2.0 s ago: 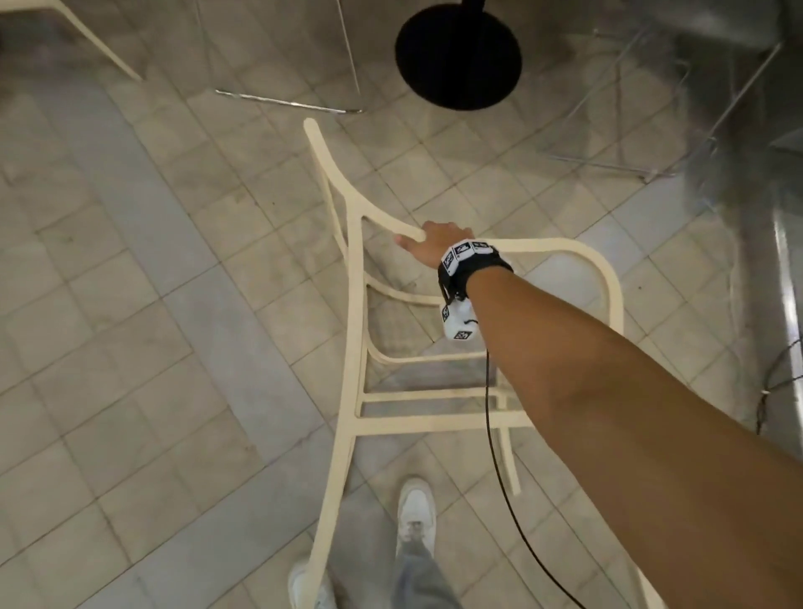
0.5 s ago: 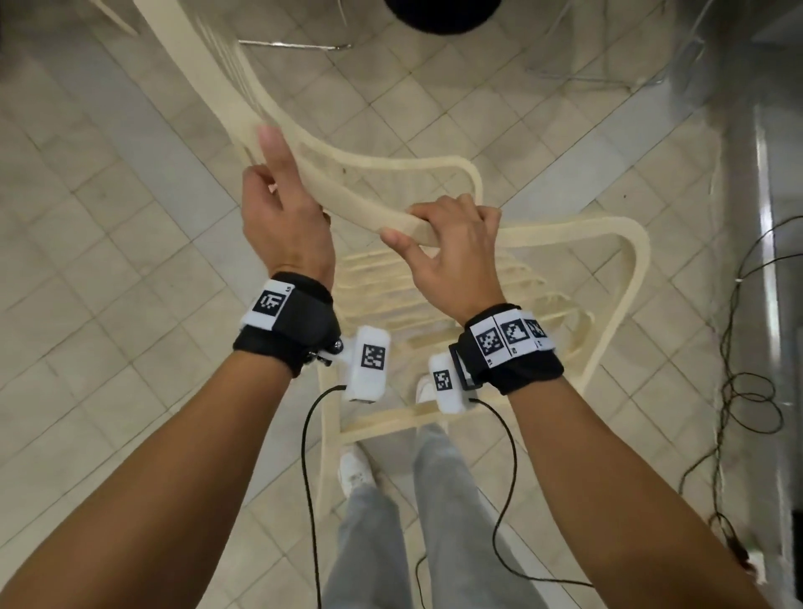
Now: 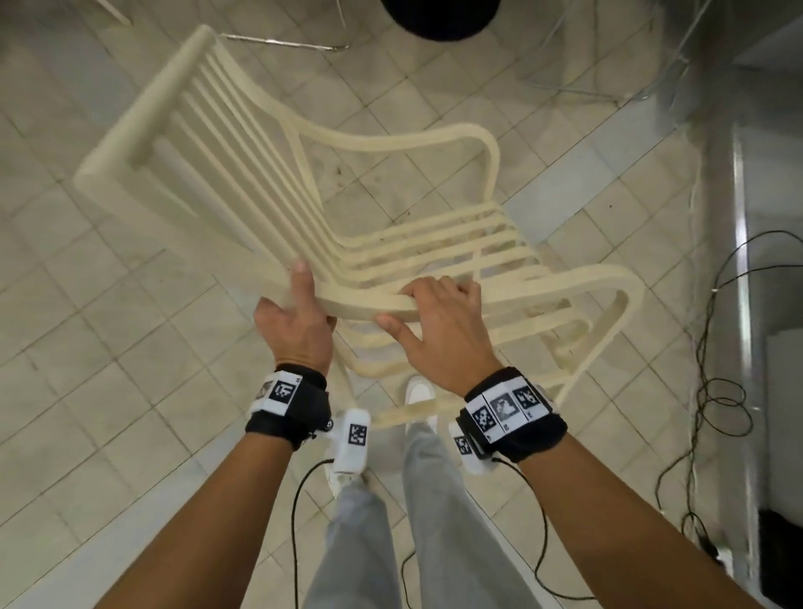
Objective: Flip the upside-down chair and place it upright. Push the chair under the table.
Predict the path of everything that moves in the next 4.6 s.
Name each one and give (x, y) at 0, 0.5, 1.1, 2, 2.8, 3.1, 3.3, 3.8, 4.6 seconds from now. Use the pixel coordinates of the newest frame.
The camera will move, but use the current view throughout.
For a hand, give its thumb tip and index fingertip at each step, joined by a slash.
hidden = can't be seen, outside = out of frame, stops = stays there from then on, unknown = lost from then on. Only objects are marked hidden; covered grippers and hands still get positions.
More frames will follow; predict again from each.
cream slatted armchair: (389, 257) (384, 328) (392, 429) (438, 470) (469, 514) (510, 495) (533, 476) (561, 478) (529, 292)
left hand: (303, 261)/(310, 274) (159, 405)/(200, 405) (264, 440)/(213, 350) (396, 596)/(365, 552) outside/(379, 580) outside/(445, 571) (473, 593)/(454, 548) (539, 598)/(470, 538) (425, 459)/(437, 436)
right hand: (381, 313)/(405, 299) (384, 402)/(426, 399) (449, 532)/(467, 483) (510, 496)/(502, 471) outside outside/(580, 576) (602, 589)/(607, 545) (556, 574)/(577, 542) (556, 397)/(567, 384)

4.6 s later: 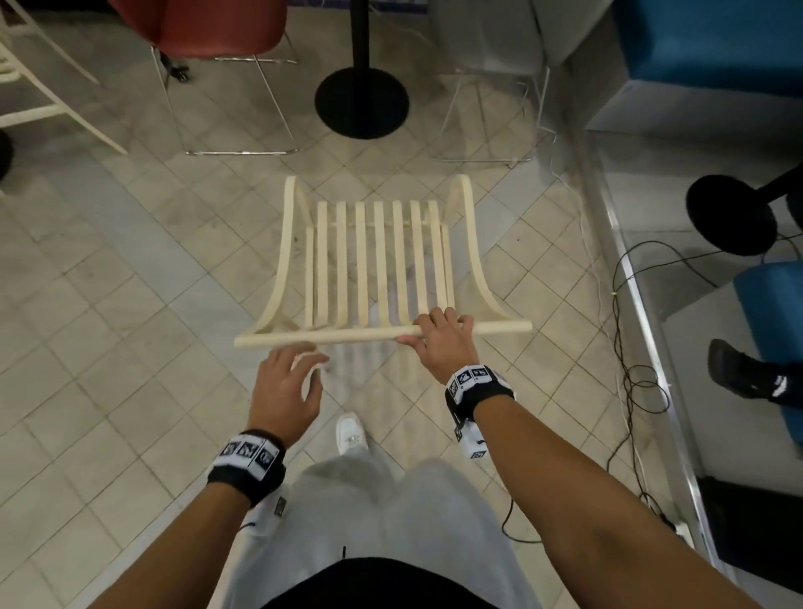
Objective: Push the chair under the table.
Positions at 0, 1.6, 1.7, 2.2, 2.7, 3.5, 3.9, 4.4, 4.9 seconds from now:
cream slatted armchair: (379, 272) (346, 58) (344, 57) (347, 50) (348, 23) (351, 10) (346, 0) (351, 9) (352, 9)
left hand: (317, 374)/(324, 360) (239, 273)/(243, 279) (230, 251)/(235, 258) (248, 222)/(253, 228) (256, 144)/(261, 148) (305, 45)/(296, 48) (289, 41)/(282, 41) (300, 49)/(295, 51) (298, 48)/(292, 49)
right hand: (402, 332)/(423, 333) (357, 88)/(380, 114) (357, 93)/(378, 110) (350, 93)/(378, 109) (353, 55)/(373, 78) (406, 59)/(422, 73) (403, 31)/(422, 59) (419, 54)/(433, 59) (418, 60)/(432, 65)

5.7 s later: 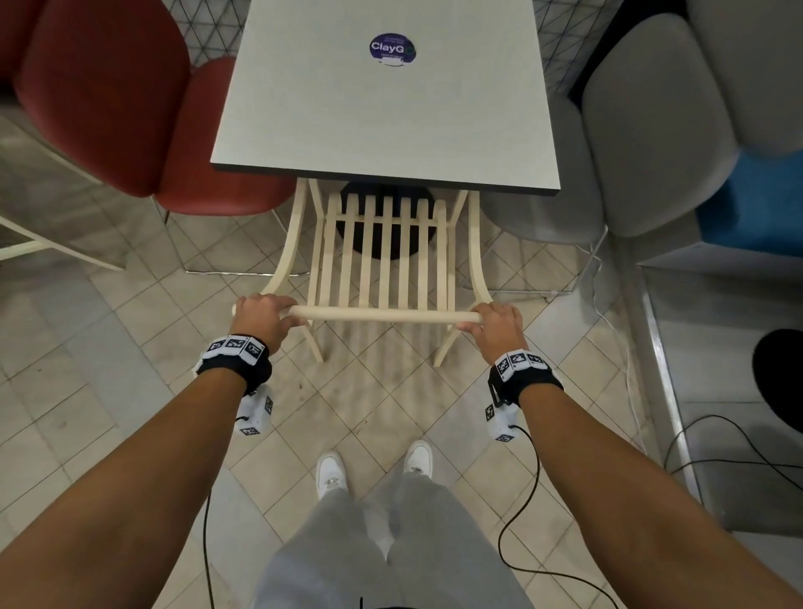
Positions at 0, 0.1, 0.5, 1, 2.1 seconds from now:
left hand: (305, 319)/(296, 310) (304, 319)/(296, 311) (305, 315)/(298, 306) (307, 305)/(302, 295) (307, 306)/(298, 293)
right hand: (460, 322)/(474, 316) (460, 322)/(475, 316) (459, 319)/(476, 314) (460, 310)/(477, 299) (464, 311)/(477, 297)

